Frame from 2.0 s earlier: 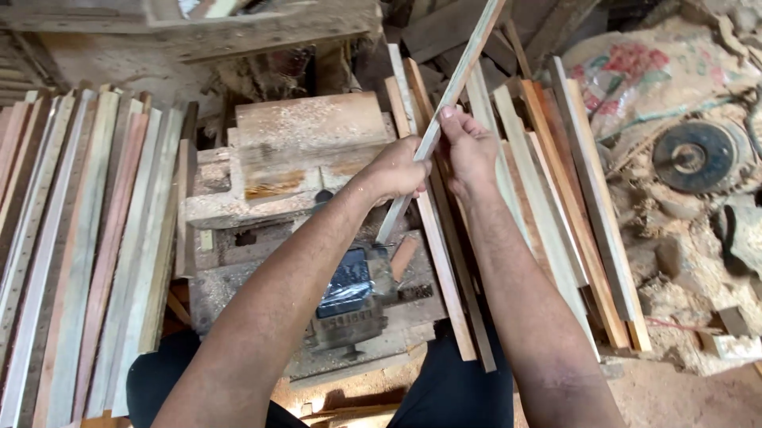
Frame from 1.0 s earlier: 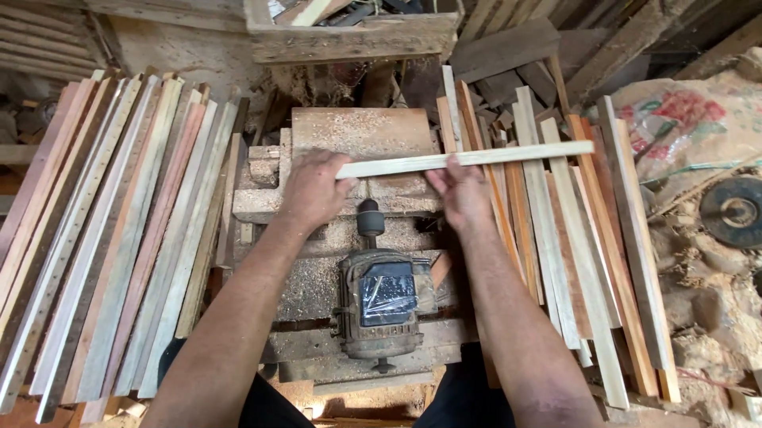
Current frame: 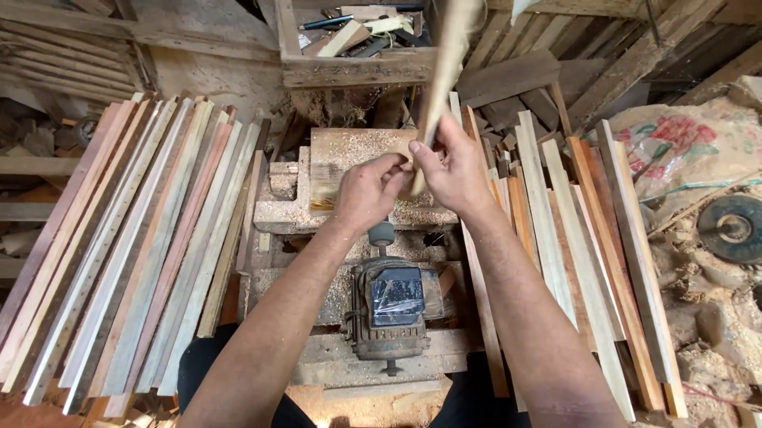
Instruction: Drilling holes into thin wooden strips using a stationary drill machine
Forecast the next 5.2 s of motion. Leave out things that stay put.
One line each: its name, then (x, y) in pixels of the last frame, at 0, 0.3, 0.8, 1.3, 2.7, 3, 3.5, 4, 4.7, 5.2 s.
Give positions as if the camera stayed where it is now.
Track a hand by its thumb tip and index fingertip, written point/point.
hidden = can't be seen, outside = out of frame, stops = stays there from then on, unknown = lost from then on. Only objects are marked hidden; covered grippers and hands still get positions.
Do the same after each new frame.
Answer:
pale thin wooden strip: (443, 77) (342, 163) (391, 189) (427, 181) (457, 176) stops
left hand: (404, 181)/(408, 166) (394, 190)/(388, 189) (394, 194)/(395, 185) (355, 186)/(358, 177) (360, 187)/(367, 177) (365, 186)/(368, 177) (366, 187)/(370, 178) (366, 186)/(371, 179) (365, 187)/(372, 180) (368, 185)/(367, 172)
right hand: (415, 142)/(420, 122) (414, 193)/(411, 172) (406, 199)/(404, 177) (426, 194)/(426, 176) (411, 187)/(411, 173) (395, 184)/(401, 172) (395, 182)/(402, 172) (395, 183)/(403, 172) (396, 184)/(403, 174) (389, 188)/(393, 174)

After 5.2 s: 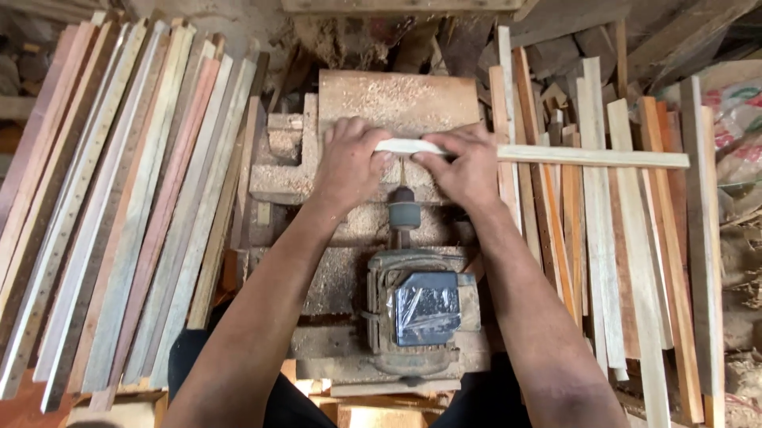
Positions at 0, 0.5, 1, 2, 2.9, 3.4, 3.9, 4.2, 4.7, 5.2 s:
pale thin wooden strip: (513, 153) (514, 154) (511, 156) (502, 156) (493, 153) (491, 157) (485, 150) (484, 152) (483, 155) (475, 149)
left hand: (390, 156)/(390, 139) (385, 159)/(383, 148) (384, 160)/(381, 151) (380, 156)/(379, 147) (379, 155)/(378, 146) (377, 160)/(378, 150) (384, 153)/(381, 138) (383, 155)/(380, 143) (383, 156)/(381, 146) (380, 149)/(369, 143)
right hand: (415, 159)/(422, 142) (416, 160)/(428, 143) (417, 163)/(427, 147) (419, 162)/(433, 148) (425, 157)/(438, 144) (423, 157)/(437, 147) (424, 156)/(436, 141) (419, 158)/(433, 142) (421, 160)/(435, 146) (425, 160)/(439, 137)

